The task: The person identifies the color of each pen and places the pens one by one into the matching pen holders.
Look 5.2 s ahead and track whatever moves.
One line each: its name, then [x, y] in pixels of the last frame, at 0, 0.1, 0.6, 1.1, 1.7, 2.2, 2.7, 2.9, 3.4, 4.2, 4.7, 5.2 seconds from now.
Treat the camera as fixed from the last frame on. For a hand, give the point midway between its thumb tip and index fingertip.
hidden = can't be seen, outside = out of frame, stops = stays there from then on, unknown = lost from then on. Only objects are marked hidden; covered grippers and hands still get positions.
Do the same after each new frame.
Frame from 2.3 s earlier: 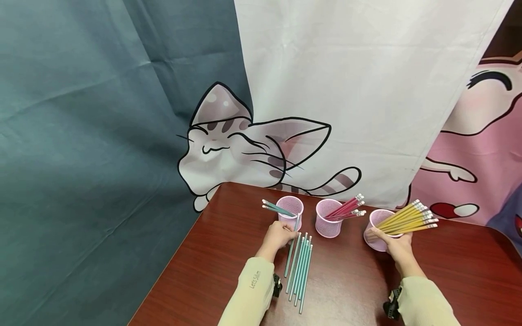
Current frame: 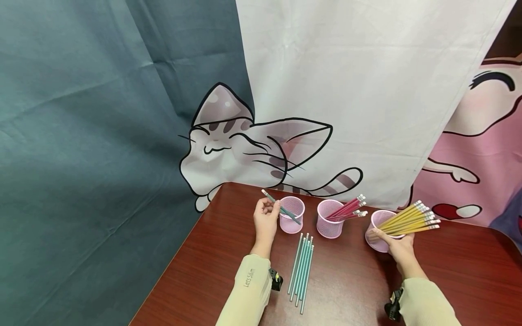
teal pencil: [294, 264] [294, 264] [294, 264] [294, 264] [294, 264] [294, 264] [294, 264] [294, 264] [293, 263] [292, 261] [294, 252] [298, 239]
left hand: [276, 202] [274, 202] [268, 201] [271, 205] [272, 206] [275, 212] [288, 237] [295, 251] [295, 258] [295, 257] [297, 247] [300, 236]

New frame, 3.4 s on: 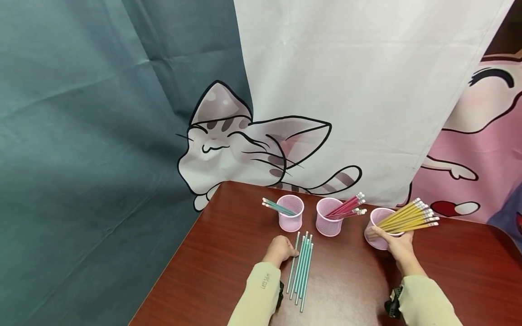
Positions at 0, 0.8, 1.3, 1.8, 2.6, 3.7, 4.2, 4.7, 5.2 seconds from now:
teal pencil: [293, 262] [291, 259] [293, 250] [297, 238] [298, 224] [290, 206] [283, 204] [280, 207] [279, 210]
left hand: [295, 256] [294, 256] [296, 245] [299, 235] [300, 218] [289, 203] [280, 203] [277, 206] [274, 209]

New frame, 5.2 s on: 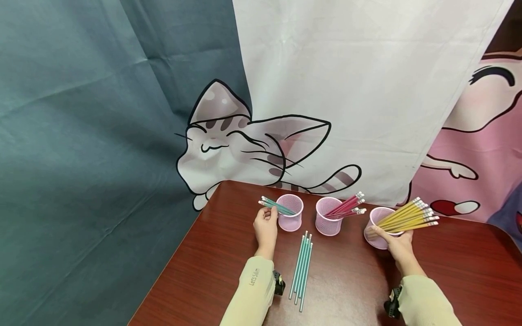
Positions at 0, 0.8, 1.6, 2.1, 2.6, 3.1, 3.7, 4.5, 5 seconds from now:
teal pencil: [296, 267] [296, 267] [296, 267] [295, 266] [293, 265] [291, 259] [290, 249] [298, 233] [300, 222]
left hand: [274, 209] [274, 213] [296, 250] [297, 255] [295, 255] [294, 254] [294, 243] [303, 221] [302, 213]

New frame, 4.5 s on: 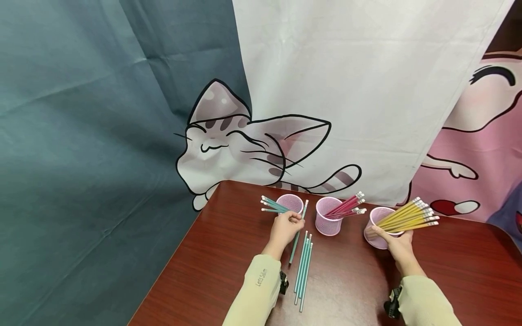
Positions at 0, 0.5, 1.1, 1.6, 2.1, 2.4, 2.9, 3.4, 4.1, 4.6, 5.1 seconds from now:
teal pencil: [299, 233] [301, 222] [296, 207] [284, 199] [282, 204] [284, 207] [280, 204] stops
left hand: [303, 222] [302, 213] [293, 202] [279, 198] [277, 200] [278, 203] [278, 208] [278, 213] [296, 250] [300, 256] [299, 254]

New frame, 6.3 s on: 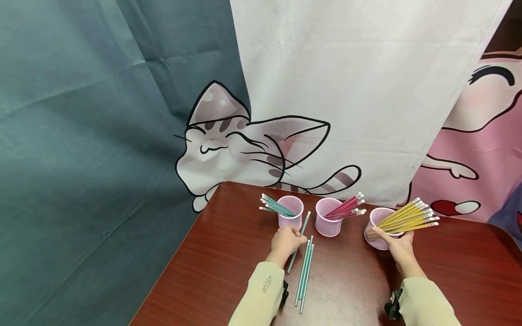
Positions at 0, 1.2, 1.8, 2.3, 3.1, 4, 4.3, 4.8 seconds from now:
teal pencil: [299, 243] [289, 203] [281, 200] [279, 206] [279, 206] hidden hidden hidden
left hand: [301, 241] [288, 205] [279, 202] [280, 212] [280, 219] [301, 255] stops

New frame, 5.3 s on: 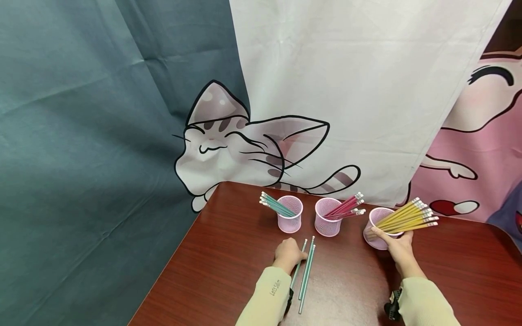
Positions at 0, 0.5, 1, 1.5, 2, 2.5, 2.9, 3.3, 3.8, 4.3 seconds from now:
teal pencil: [297, 270] [296, 259] [297, 242] [298, 233] [296, 222] [294, 215] [286, 201] [280, 200] stops
left hand: [301, 256] [298, 248] [300, 232] [299, 222] [296, 214] [292, 205] [281, 196] [274, 196] [275, 209] [278, 223]

